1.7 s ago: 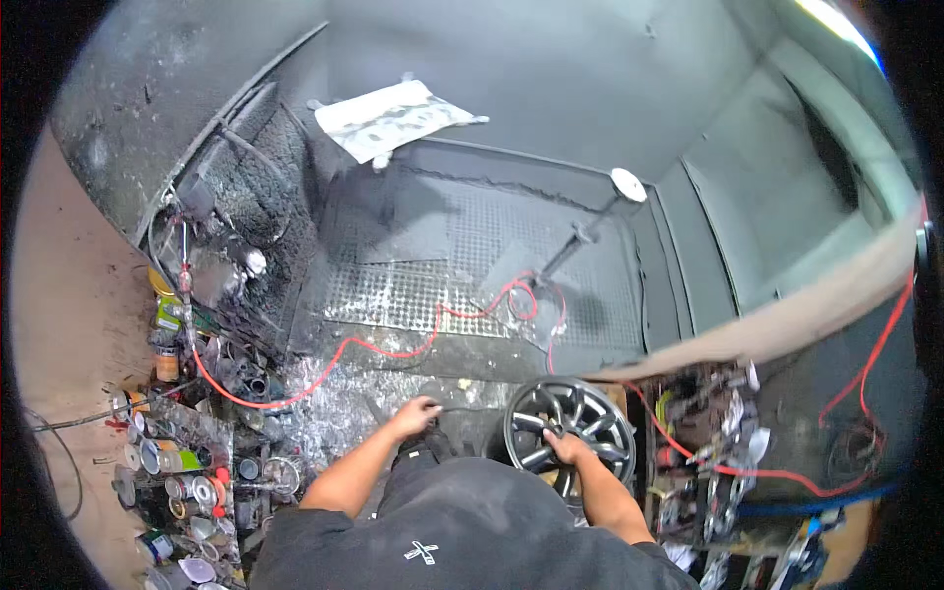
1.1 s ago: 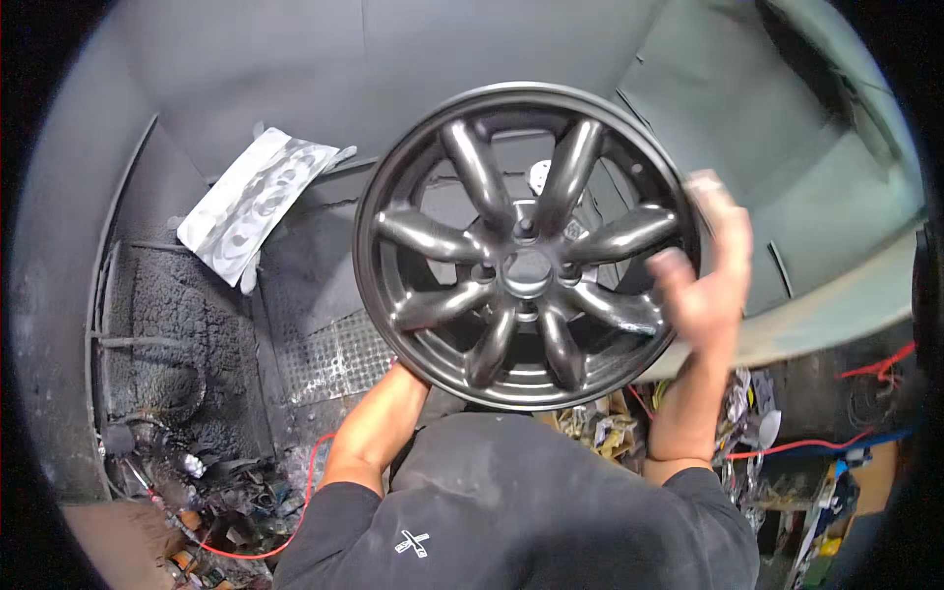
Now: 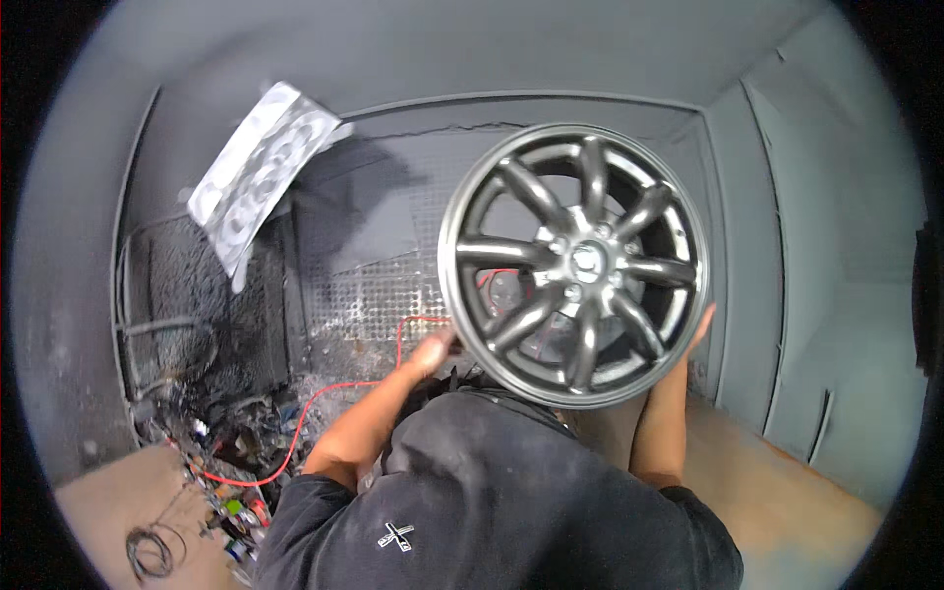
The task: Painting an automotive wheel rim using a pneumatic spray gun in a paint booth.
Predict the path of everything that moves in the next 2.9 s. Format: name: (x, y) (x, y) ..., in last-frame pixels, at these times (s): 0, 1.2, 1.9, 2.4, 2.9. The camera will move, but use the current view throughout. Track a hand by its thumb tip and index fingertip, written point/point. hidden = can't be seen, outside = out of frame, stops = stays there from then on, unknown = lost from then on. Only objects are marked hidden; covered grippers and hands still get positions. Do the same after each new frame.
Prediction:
red spray gun with open metal cup: (159, 431) (166, 422) (235, 409) (507, 535) (562, 584)
red air hose: (317, 394) (320, 409) (354, 445) (430, 419) (444, 447)
left hand: (462, 329)/(465, 335) (194, 454)/(201, 453) (246, 454)/(250, 451) (434, 522)/(433, 520) (490, 553)/(495, 539)
right hand: (712, 294)/(681, 268) (482, 410)/(492, 409) (327, 478)/(337, 450) (485, 516)/(516, 507) (562, 553)/(584, 554)

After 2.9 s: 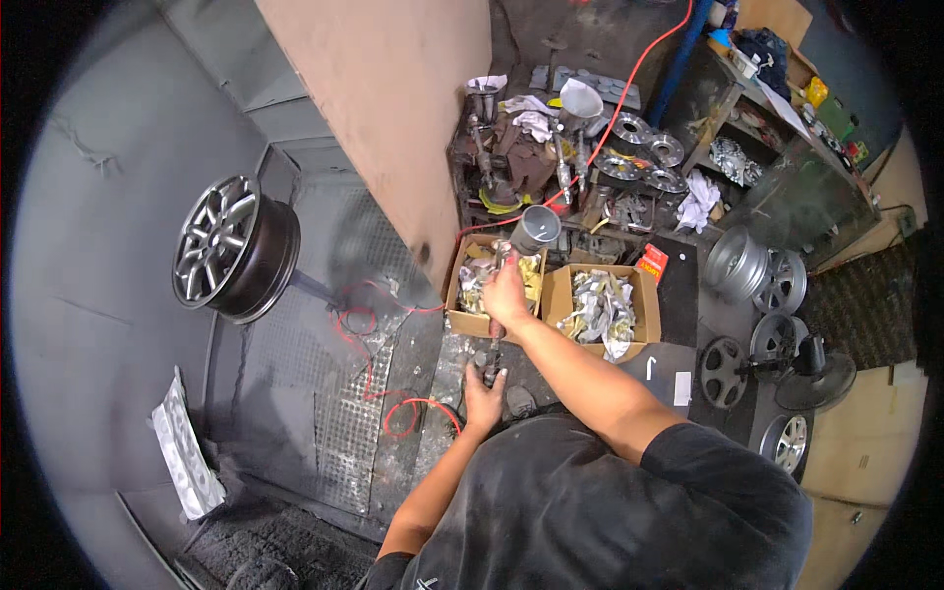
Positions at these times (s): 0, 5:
red spray gun with open metal cup: (513, 265) (524, 143)
red air hose: (413, 403) (395, 409)
left hand: (502, 370)/(478, 360) (395, 413)/(395, 410)
right hand: (495, 275)/(507, 247) (463, 170)/(476, 155)

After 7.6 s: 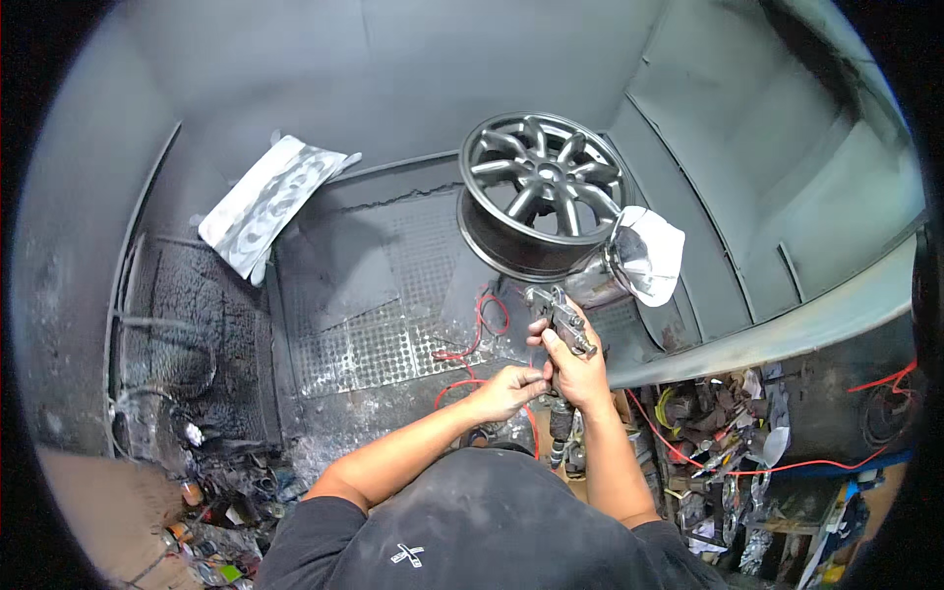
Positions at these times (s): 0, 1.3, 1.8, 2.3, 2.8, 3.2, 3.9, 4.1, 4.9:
dark grey eight-spoke wheel rim: (541, 192) (543, 199) (556, 199) (538, 270) (520, 261) (561, 147) (543, 146) (546, 159) (548, 180)
silver spray gun with white paper strainer: (578, 302) (565, 151) (649, 233) (618, 254) (610, 249) (543, 211) (648, 199) (655, 261) (619, 315)
red air hose: (454, 385) (529, 278) (551, 320) (548, 492) (545, 490) (541, 411) (524, 247) (525, 308) (507, 346)
left hand: (546, 389)/(553, 390) (513, 160)/(532, 146) (506, 172)/(510, 144) (559, 251)/(579, 241) (540, 243)/(564, 234) (461, 204)/(493, 216) (452, 286)/(464, 281) (476, 215)/(490, 196) (566, 249)/(586, 242)
right hand: (550, 331)/(557, 297) (533, 174)/(552, 157) (608, 251)/(629, 236) (566, 276)/(576, 262) (557, 275)/(566, 263) (518, 230)/(527, 216) (613, 198)/(641, 196) (620, 265)/(643, 256) (579, 323)/(604, 311)

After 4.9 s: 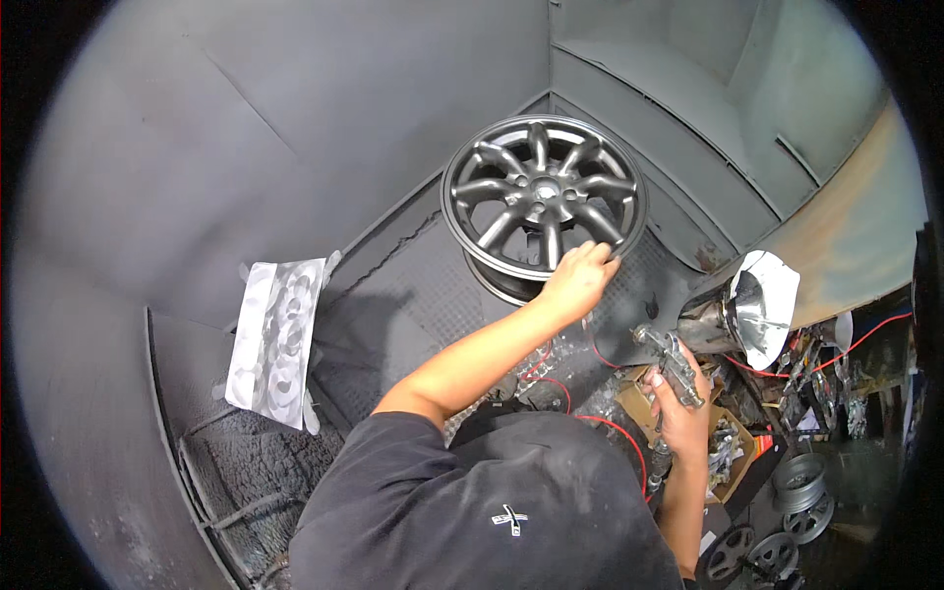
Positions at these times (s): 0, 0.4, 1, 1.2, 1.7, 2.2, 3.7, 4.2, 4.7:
dark grey eight-spoke wheel rim: (544, 204) (545, 204) (561, 206) (561, 206) (573, 206) (575, 205) (533, 235) (506, 252) (503, 243)
silver spray gun with white paper strainer: (689, 342) (609, 334) (643, 393) (692, 400) (697, 410) (725, 412) (611, 510) (550, 493) (587, 498)
red air hose: (597, 420) (538, 375) (568, 368) (621, 387) (641, 400) (649, 397) (557, 460) (514, 456) (520, 448)
left hand: (602, 278)/(617, 259) (451, 247)/(466, 241) (514, 413)/(519, 413) (516, 385)/(518, 376) (555, 299)/(563, 261) (525, 282)/(540, 259) (419, 263)/(433, 258) (440, 309)/(449, 288) (411, 285)/(428, 271)
right hand: (657, 373)/(670, 339) (578, 367)/(593, 334) (619, 421)/(624, 390) (661, 422)/(669, 396) (672, 436)/(678, 406) (696, 427)/(710, 402) (568, 520)/(594, 491) (513, 513)/(531, 488) (547, 514)/(574, 487)

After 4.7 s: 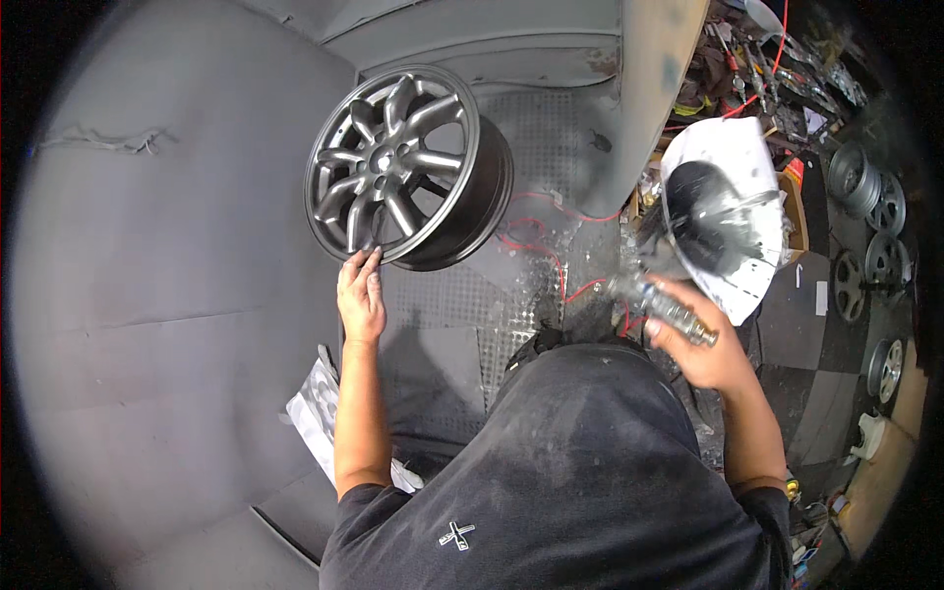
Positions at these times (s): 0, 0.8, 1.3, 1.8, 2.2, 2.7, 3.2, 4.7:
dark grey eight-spoke wheel rim: (404, 168) (375, 210) (365, 216) (349, 256) (339, 263) (337, 283) stops
silver spray gun with white paper strainer: (671, 280) (600, 385) (613, 424) (602, 459) (619, 438) (604, 527) (581, 533) (220, 358)
red air hose: (572, 296) (532, 379) (525, 400) (504, 460) (512, 446) (501, 518) (501, 524) (314, 513)
left hand: (374, 273)/(378, 251) (382, 322)/(374, 297) (328, 336)/(338, 317) (347, 373)/(337, 349) (354, 388)/(338, 364) (288, 400)/(275, 383) (508, 510)/(535, 494) (392, 446)/(407, 427)
right hand: (655, 329)/(651, 284) (587, 433)/(588, 399) (589, 474)/(584, 425) (572, 495)/(574, 452) (597, 468)/(604, 437) (572, 542)/(578, 515) (565, 555)/(560, 526) (249, 413)/(245, 347)

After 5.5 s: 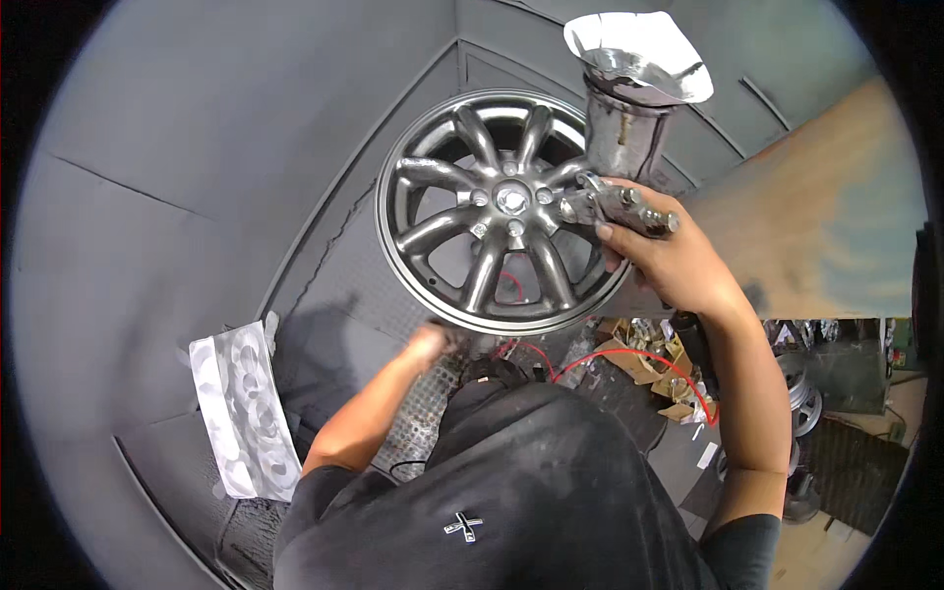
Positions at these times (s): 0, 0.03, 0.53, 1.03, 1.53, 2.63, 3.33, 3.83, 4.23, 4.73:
silver spray gun with white paper strainer: (619, 180) (612, 177) (625, 171) (612, 163) (609, 159) (639, 172) (610, 181) (607, 171) (615, 150) (595, 119)
red air hose: (634, 351) (632, 351) (634, 335) (626, 326) (646, 325) (637, 324) (630, 320) (637, 326) (641, 336) (637, 324)
left hand: (452, 339)/(457, 336) (440, 328)/(446, 324) (427, 281)/(437, 283) (469, 346)/(478, 336) (487, 334)/(495, 325) (422, 303)/(426, 287) (439, 312)/(451, 306) (478, 323)/(490, 328) (427, 287)/(438, 290) (490, 350)/(499, 340)
right hand: (608, 236)/(599, 201) (602, 233)/(592, 197) (611, 225)/(598, 185) (596, 215)/(585, 174) (597, 212)/(584, 181) (621, 226)/(609, 182) (603, 232)/(590, 194) (603, 219)/(591, 189) (602, 198)/(592, 177) (585, 168)/(575, 152)

